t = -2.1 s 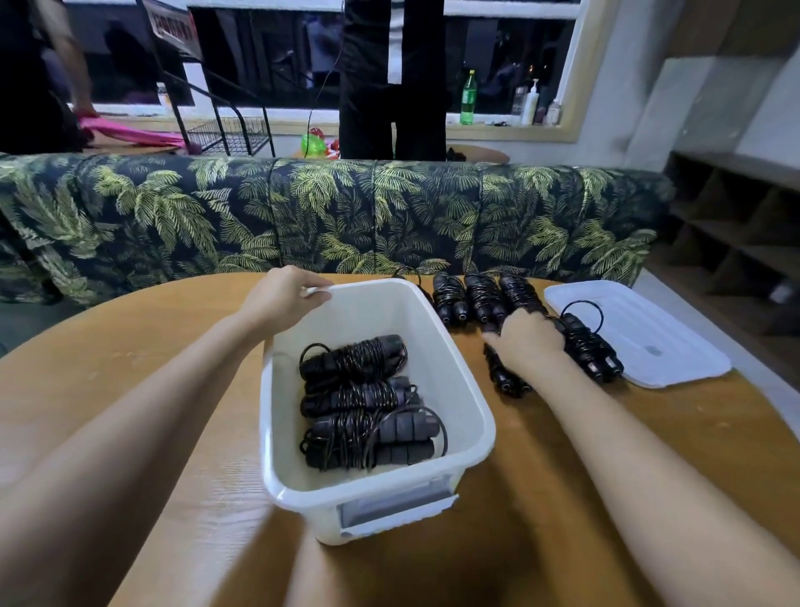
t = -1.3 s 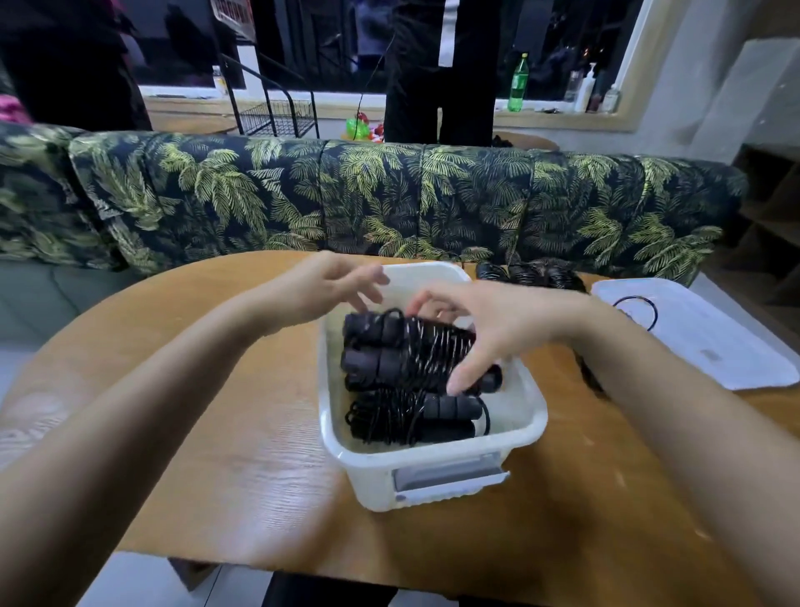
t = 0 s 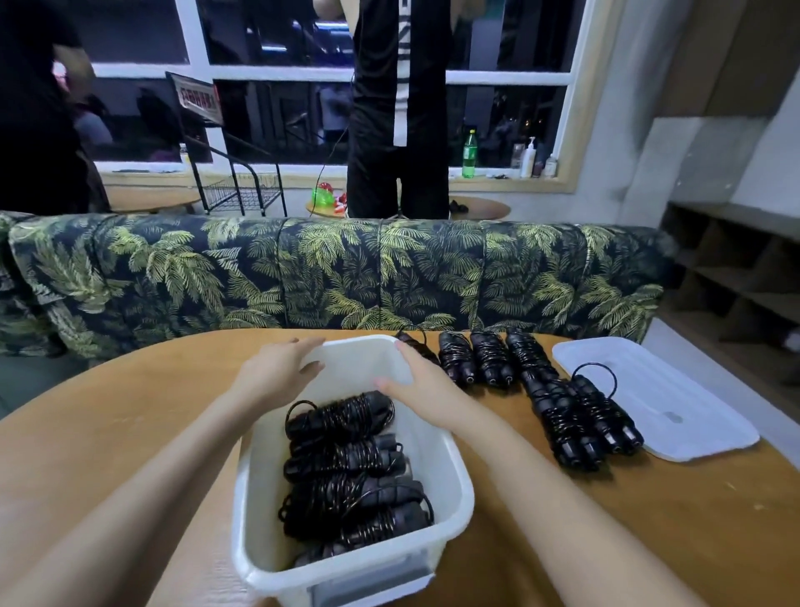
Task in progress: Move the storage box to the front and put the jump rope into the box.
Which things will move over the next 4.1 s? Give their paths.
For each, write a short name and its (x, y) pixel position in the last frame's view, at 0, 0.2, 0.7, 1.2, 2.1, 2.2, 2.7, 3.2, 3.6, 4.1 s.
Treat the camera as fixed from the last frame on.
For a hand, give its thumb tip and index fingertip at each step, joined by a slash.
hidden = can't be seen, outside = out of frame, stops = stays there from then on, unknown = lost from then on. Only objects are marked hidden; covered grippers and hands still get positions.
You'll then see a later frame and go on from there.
white plastic storage box: (352, 469) (359, 473) (454, 511) (484, 540) (483, 533) (485, 535) (488, 531) (496, 537) outside outside
coiled black jump rope: (565, 426) (565, 426) (547, 422) (451, 374) (434, 450) stops
coiled black jump rope: (606, 414) (606, 414) (606, 414) (606, 414) (606, 414) (606, 414) (583, 400) (581, 369) (470, 444) (456, 494)
left hand: (321, 360)/(323, 335) (331, 357)/(332, 335) (410, 376)/(410, 350) (394, 320)/(406, 364) (414, 359)/(411, 362) (413, 363)/(410, 362) (414, 366)/(409, 358) (415, 360)/(409, 342) (422, 464)/(439, 432) (434, 491)/(411, 458)
right hand: (375, 379)/(383, 343) (478, 362)/(492, 348) (532, 435)/(559, 412) (449, 407)/(440, 329) (534, 365)/(535, 350) (558, 391)/(578, 377) (572, 428)/(610, 384) (562, 389)/(586, 369) (476, 443)/(461, 447) (465, 495)/(450, 450)

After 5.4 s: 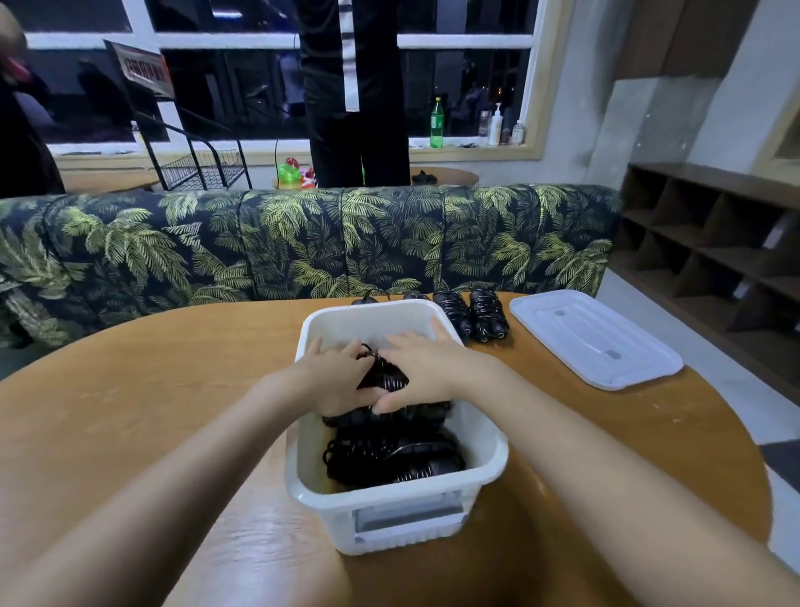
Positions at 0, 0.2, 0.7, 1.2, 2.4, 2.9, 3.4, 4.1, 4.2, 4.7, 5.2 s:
white plastic storage box: (394, 423) (398, 397) (400, 370) (388, 421) (396, 425) (396, 425) (396, 425) (396, 425) (396, 423) (352, 394) (351, 398)
coiled black jump rope: (488, 313) (487, 311) (487, 307) (445, 277) (389, 449) (388, 445) (380, 436) (368, 427) stops
coiled black jump rope: (452, 313) (452, 313) (452, 313) (452, 313) (452, 313) (452, 313) (452, 313) (452, 313) (452, 313) (452, 313) (454, 292)
coiled black jump rope: (372, 308) (372, 308) (372, 308) hidden hidden hidden hidden hidden hidden hidden (380, 287)
left hand: (388, 387)/(376, 356) (393, 348)/(386, 332) (376, 316)/(372, 297) (337, 307)/(344, 306) (356, 415)/(354, 397) (388, 455)/(377, 388) (360, 473)/(369, 354) (375, 349)/(362, 317) (355, 353)/(335, 314) (320, 325)/(310, 308) (396, 299)/(391, 274)
right hand: (372, 401)/(379, 347) (433, 280)/(430, 273) (479, 322)/(498, 306) (471, 308)/(456, 261) (404, 401)/(403, 385) (403, 449)/(377, 378) (406, 472)/(370, 358) (378, 362)/(384, 310) (414, 333)/(431, 291) (386, 330)/(410, 299) (424, 304)/(433, 283)

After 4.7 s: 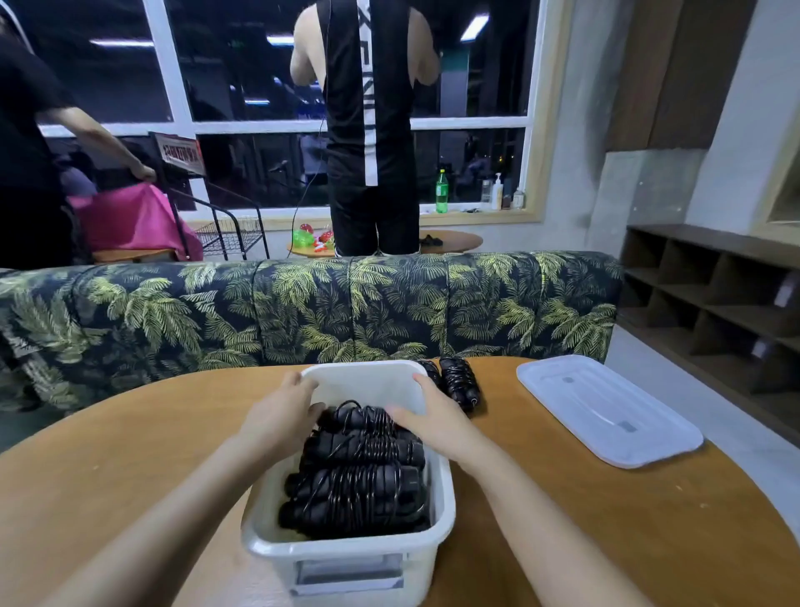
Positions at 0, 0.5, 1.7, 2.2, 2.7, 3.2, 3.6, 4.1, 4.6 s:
white plastic storage box: (352, 476) (373, 486) stops
coiled black jump rope: (459, 383) (457, 361) (568, 435) (597, 510) (592, 473) (372, 437) (344, 508) (347, 520) (351, 517)
coiled black jump rope: (429, 373) (431, 381) (528, 459) (565, 553) stops
coiled black jump rope: hidden (385, 354) (481, 457) (521, 570) (501, 567) stops
left hand: (323, 398)/(314, 379) (401, 367)/(396, 341) (521, 469)/(509, 397) (567, 564)/(515, 470) (529, 449)/(517, 427) (333, 426)/(354, 398) (305, 544)/(331, 481) (301, 516)/(331, 509) (354, 480)/(344, 427)
right hand: (389, 405)/(413, 370) (428, 373)/(437, 350) (513, 452)/(519, 425) (582, 499)/(565, 461) (586, 496)/(603, 462) (399, 471)/(379, 396) (384, 526)/(368, 467) (387, 525)/(368, 500) (357, 488)/(375, 438)

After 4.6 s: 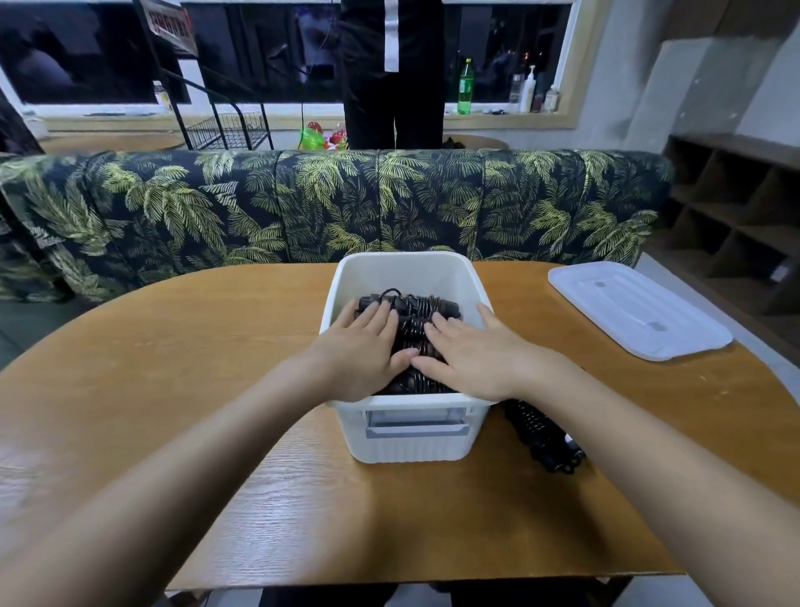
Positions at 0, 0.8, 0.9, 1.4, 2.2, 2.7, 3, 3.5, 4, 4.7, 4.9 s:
coiled black jump rope: (412, 378) (436, 376) stops
coiled black jump rope: (594, 415) (588, 407) (587, 406) (411, 249) (412, 312) (420, 282) stops
coiled black jump rope: (545, 436) (545, 436) (545, 436) (545, 436) (545, 436) (545, 436) (547, 426) (529, 275) (428, 312) (420, 313) (421, 303)
left hand: (410, 350)/(393, 307) (434, 343)/(403, 322) (435, 342)/(408, 324) (347, 236)/(351, 238) (397, 267)/(385, 242) (398, 260)/(391, 262) (402, 283)/(398, 289) (391, 271)/(394, 290) (393, 263)/(388, 287) (417, 340)/(396, 264) (395, 317)/(386, 259)
right hand: (415, 355)/(425, 317) (554, 392)/(590, 393) (553, 395)/(586, 390) (402, 275)/(406, 222) (402, 266)/(396, 242) (453, 247)/(449, 231) (519, 416)/(553, 371) (510, 294)/(550, 227) (413, 275)/(401, 253) (421, 341)/(411, 279) (437, 313)/(426, 268)

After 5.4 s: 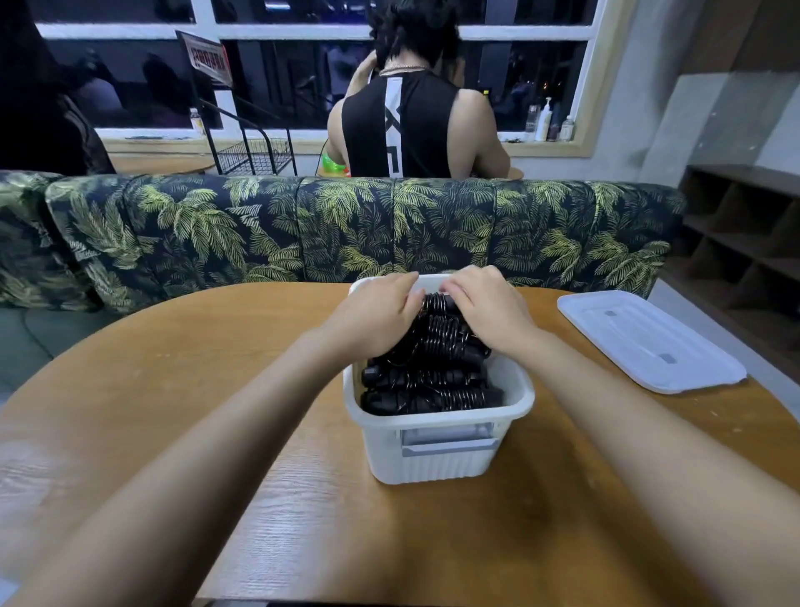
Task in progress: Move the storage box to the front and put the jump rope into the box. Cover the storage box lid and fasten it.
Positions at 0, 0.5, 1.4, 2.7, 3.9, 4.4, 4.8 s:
pale lavender box lid: (651, 340) (651, 340) (651, 340) (651, 340) (452, 291) (458, 312) (466, 316)
coiled black jump rope: (431, 340) (428, 347) (446, 335) (466, 332) hidden hidden hidden
left hand: (418, 287)/(415, 277) (412, 316)/(407, 291) (410, 323)/(395, 290) (453, 302)/(450, 300) (379, 315)/(394, 325) (397, 333)/(400, 300) (437, 391)/(436, 358)
right hand: (448, 277)/(444, 289) (424, 312)/(415, 289) (464, 310)/(477, 292) (621, 372)/(648, 361) (541, 298)/(537, 332) (547, 362)/(531, 316) (545, 382)/(535, 358)

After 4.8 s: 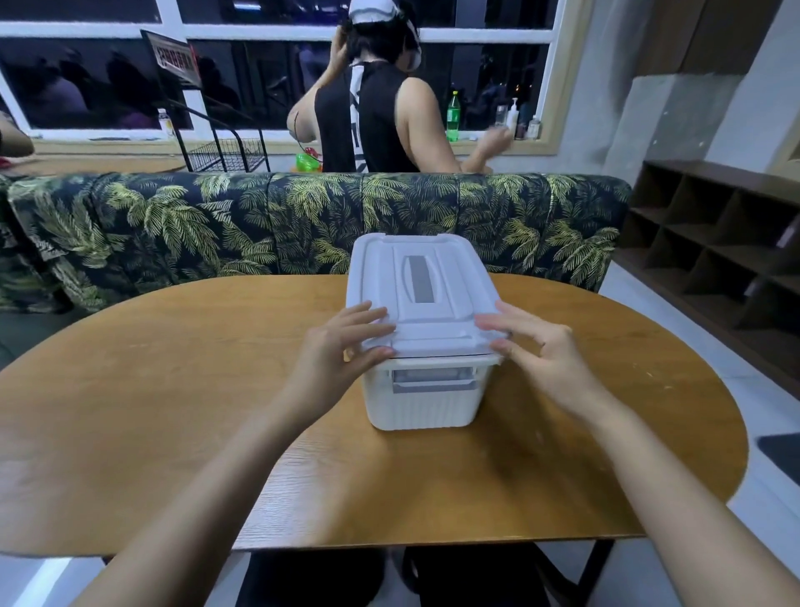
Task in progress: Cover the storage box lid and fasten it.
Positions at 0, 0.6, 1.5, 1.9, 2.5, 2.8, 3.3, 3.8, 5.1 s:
white plastic storage box: (425, 357) (425, 357) (411, 355) (420, 357) (395, 350) (390, 357) (402, 358) (402, 361) (379, 357)
pale lavender box lid: (425, 293) (424, 298) (414, 292) (421, 296) (393, 295) (383, 295) (401, 303) (400, 303) (383, 300)
left hand: (392, 351)/(393, 325) (414, 401)/(394, 349) (383, 353)/(373, 342) (336, 292)/(322, 271) (336, 295)/(330, 279) (382, 313)/(372, 291) (380, 391)/(363, 340) (385, 391)/(353, 352) (510, 383)/(497, 341)
right hand: (489, 341)/(478, 319) (452, 399)/(465, 346) (454, 363)/(446, 346) (394, 275)/(388, 244) (430, 330)/(423, 328) (419, 380)/(420, 308) (435, 392)/(436, 339) (421, 394)/(438, 348) (502, 310)/(500, 290)

